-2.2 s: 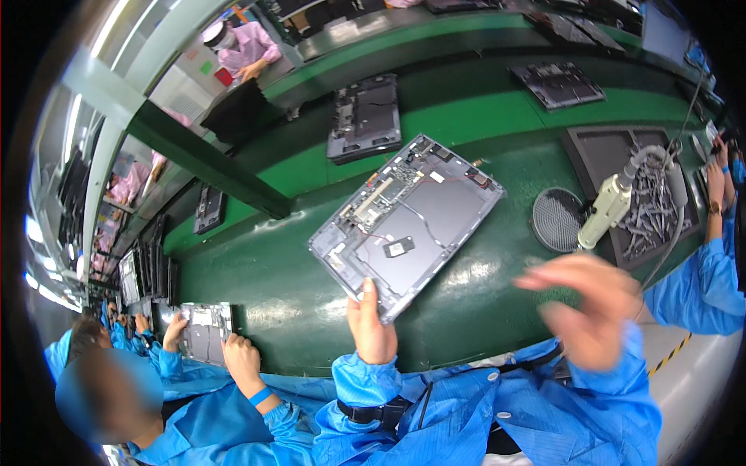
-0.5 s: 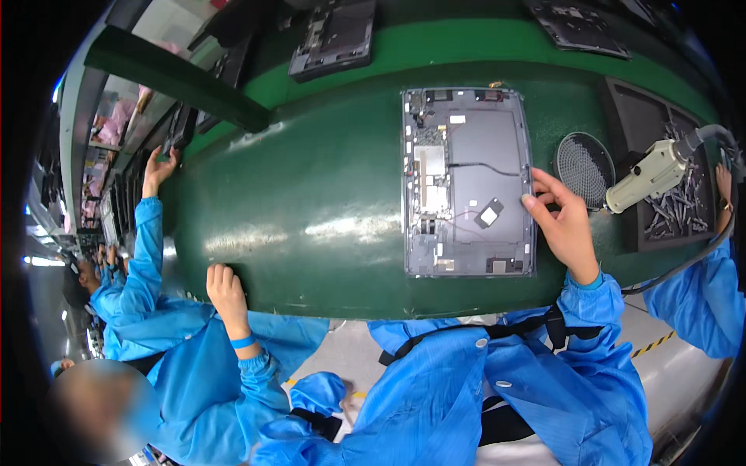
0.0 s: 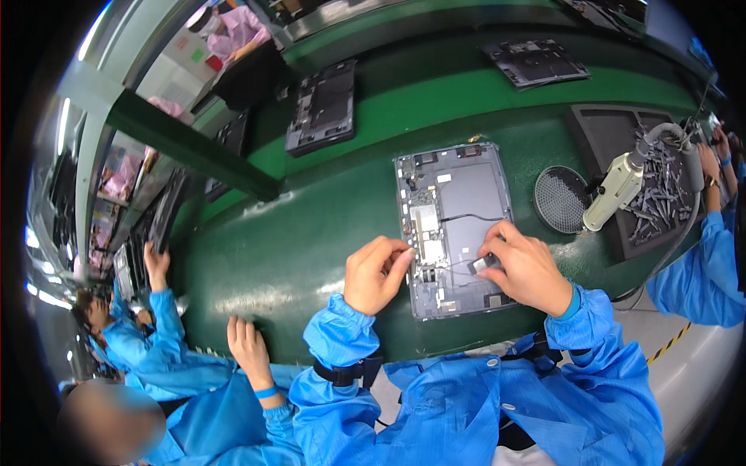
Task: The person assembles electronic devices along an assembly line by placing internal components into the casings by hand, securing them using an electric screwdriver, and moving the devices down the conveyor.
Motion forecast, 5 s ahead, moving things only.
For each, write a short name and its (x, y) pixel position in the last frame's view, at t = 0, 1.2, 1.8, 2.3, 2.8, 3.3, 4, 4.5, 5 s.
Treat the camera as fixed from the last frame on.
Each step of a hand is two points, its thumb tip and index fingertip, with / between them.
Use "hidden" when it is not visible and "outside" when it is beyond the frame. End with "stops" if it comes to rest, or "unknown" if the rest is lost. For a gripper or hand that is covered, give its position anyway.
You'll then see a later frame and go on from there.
cream electric screwdriver: (614, 191) (614, 191) (614, 191) (605, 193) (616, 196) (611, 198) (537, 271) (533, 271) (551, 279)
small black wired speaker module: (483, 264) (434, 304) (447, 306) (458, 299) (456, 306) (464, 306) (484, 298) (487, 297) (478, 299)
left hand: (404, 250)/(402, 248) (431, 315)/(421, 294) (441, 320)/(443, 296) (450, 309)/(455, 294) (446, 314)/(453, 299) (452, 313)/(458, 296) (464, 312)/(469, 291) stops
right hand: (488, 270)/(486, 249) (452, 308)/(454, 295) (462, 304)/(459, 295) (576, 204)/(586, 177) (595, 183)/(574, 178) (590, 187)/(572, 186) (575, 296)/(520, 265) (570, 290)/(517, 264) (524, 310)/(494, 251)

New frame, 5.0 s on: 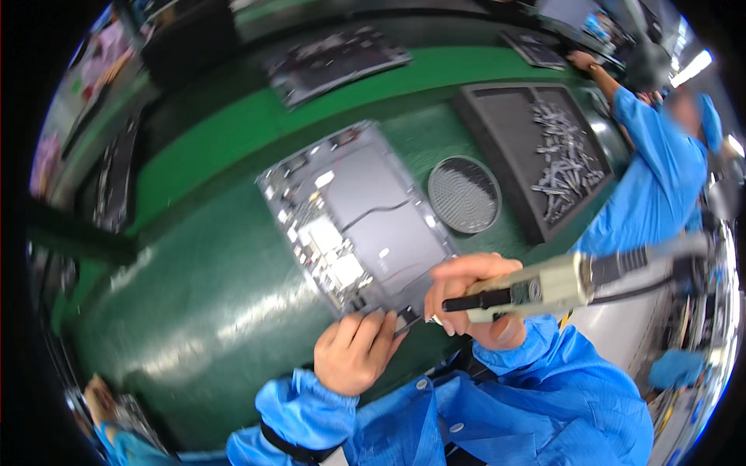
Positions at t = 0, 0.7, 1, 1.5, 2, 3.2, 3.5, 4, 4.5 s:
gray tablet casing with circuit board: (357, 224) (357, 224) (357, 224) (357, 224) (357, 224) (357, 224) (357, 224) (357, 224) (375, 229)
cream electric screwdriver: (525, 291) (555, 174) (551, 172) (554, 182) (579, 193) (450, 371) (563, 253) (541, 201) (544, 182)
right hand: (500, 336)/(426, 267) (545, 168)/(502, 163) (542, 168)/(501, 167) (543, 168)/(504, 163) (568, 175)/(526, 163) (395, 367)/(388, 320) (490, 250)/(477, 235) (515, 240)/(521, 216) (449, 278)/(439, 264)

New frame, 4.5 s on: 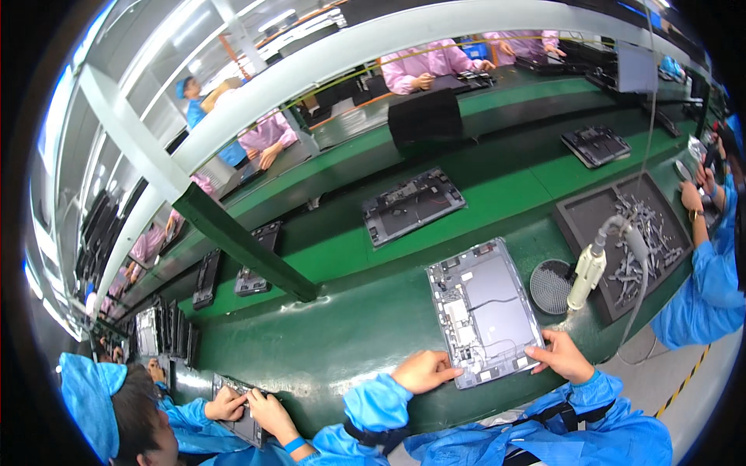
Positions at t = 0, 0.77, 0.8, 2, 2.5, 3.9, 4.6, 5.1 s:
gray tablet casing with circuit board: (484, 312) (475, 311) (473, 306) (358, 228) stops
gray tablet casing with circuit board: (413, 206) (410, 207) (409, 206) (475, 311) stops
cream electric screwdriver: (586, 278) (586, 278) (586, 278) (586, 278) (586, 278) (579, 270) (578, 270) (603, 281)
small black wired speaker module: hidden hidden hidden (488, 337) (482, 358) (483, 371) (477, 374) (488, 370)
left hand: (460, 371)/(447, 370) (382, 213)/(383, 223) (377, 210)/(385, 218) (445, 337)/(437, 342) (449, 345)/(445, 348) (474, 380)/(477, 368) stops
right hand: (528, 349)/(526, 341) (517, 347)/(513, 338) (513, 341)/(509, 333) (507, 325)/(504, 306) (488, 356)/(487, 350) (554, 280)/(557, 268) (552, 271)/(553, 271) (581, 279)/(572, 266)

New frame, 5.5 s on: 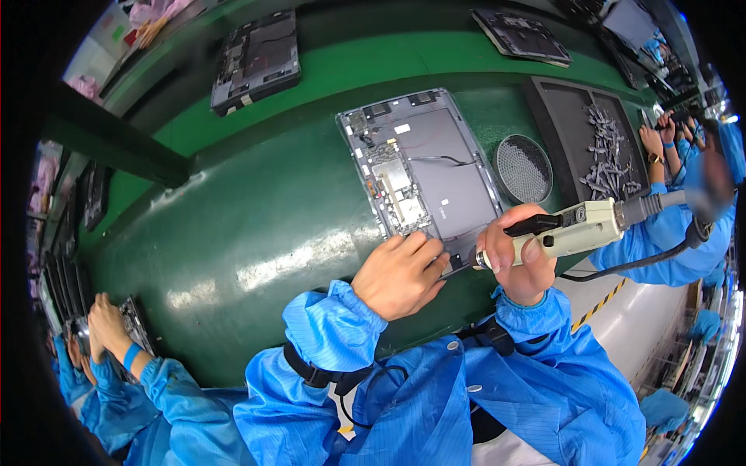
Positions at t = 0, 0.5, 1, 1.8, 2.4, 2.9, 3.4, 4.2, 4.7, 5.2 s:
gray tablet casing with circuit board: (420, 181) (420, 181) (420, 181) (420, 181) (420, 181) (420, 181) (420, 181) (420, 181) (435, 176) (353, 47)
cream electric screwdriver: (559, 234) (541, 235) (550, 241) (601, 166) (602, 169) (539, 250) (493, 273) (594, 182) stops
left hand: (435, 284)/(444, 259) (436, 285)/(446, 260) (437, 282)/(447, 259) (425, 285)/(446, 266) (418, 295)/(433, 265) (422, 291)/(434, 259) (426, 289)/(432, 263) (440, 276)/(459, 256) (400, 223)/(388, 211) (303, 165)/(289, 163)
right hand: (531, 247)/(501, 216) (521, 244)/(495, 222) (523, 253)/(502, 210) (567, 153)/(555, 145) (567, 153)/(555, 146) (514, 262)/(485, 226) (481, 272)/(467, 245) (571, 189)/(572, 172) (504, 226)/(499, 212) (394, 59)/(385, 62)

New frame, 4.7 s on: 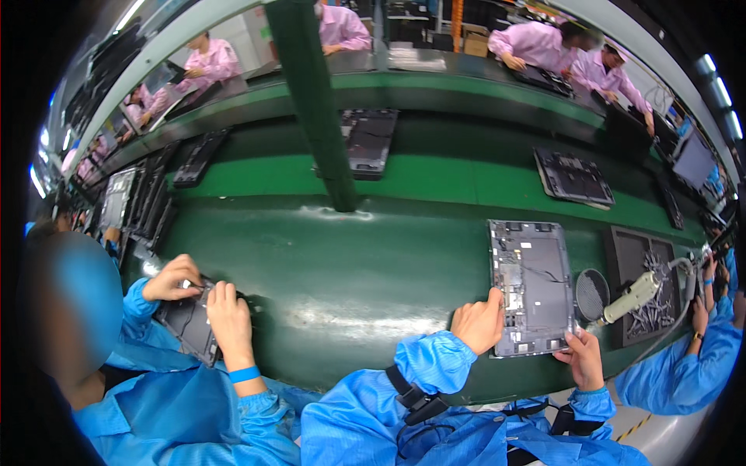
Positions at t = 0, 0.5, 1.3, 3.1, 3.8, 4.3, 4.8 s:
gray tablet casing with circuit board: (530, 288) (494, 171) (427, 151) stops
gray tablet casing with circuit board: (572, 177) (572, 177) (559, 187) (531, 228) (534, 235) stops
left hand: (500, 312)/(496, 301) (453, 246)/(438, 241) (537, 196)/(516, 196) (388, 439)/(387, 436) (247, 344)/(244, 335) (263, 325)/(257, 320) (276, 348)/(276, 355)
right hand: (567, 333)/(564, 325) (526, 194)/(518, 194) (532, 256)/(521, 265) (545, 253)/(546, 240) (551, 258)/(549, 246) stops

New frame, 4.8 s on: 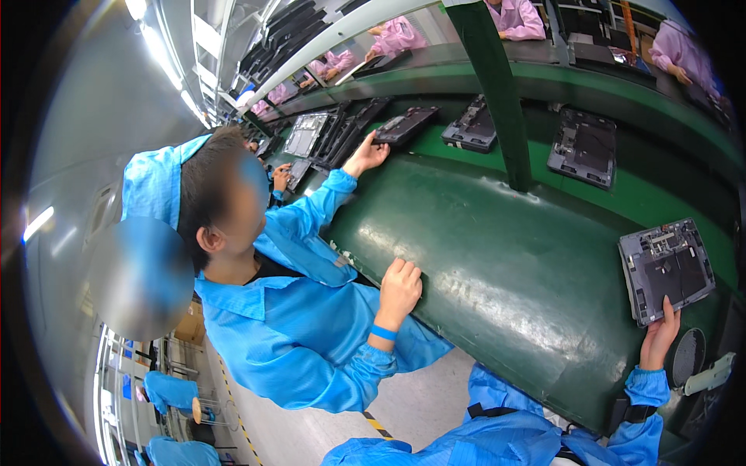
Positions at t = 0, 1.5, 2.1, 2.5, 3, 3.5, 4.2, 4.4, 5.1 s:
gray tablet casing with circuit board: (666, 269) (664, 266) (618, 288) stops
cream electric screwdriver: (711, 376) (711, 376) (711, 376) (711, 376) (711, 376) (711, 376) (711, 376) (711, 376) (716, 355)
small black wired speaker module: hidden hidden (630, 299) (625, 320) (606, 327) (596, 329) (600, 339) (599, 340) (611, 347)
left hand: (415, 279)/(411, 284) (420, 269)/(424, 257) (603, 267)/(600, 266) (594, 315)/(597, 308) (591, 336)/(600, 320) (583, 326)/(593, 319) (591, 325)/(604, 322) (587, 333)/(600, 331) (595, 349)/(605, 347)
right hand: (668, 298)/(672, 287) (661, 298)/(669, 283) (647, 315)/(656, 296) (622, 331)/(632, 318) (613, 340)/(614, 323) (625, 328)/(629, 326) (605, 348)/(608, 344) (604, 348)/(605, 342) (711, 337)/(710, 332)

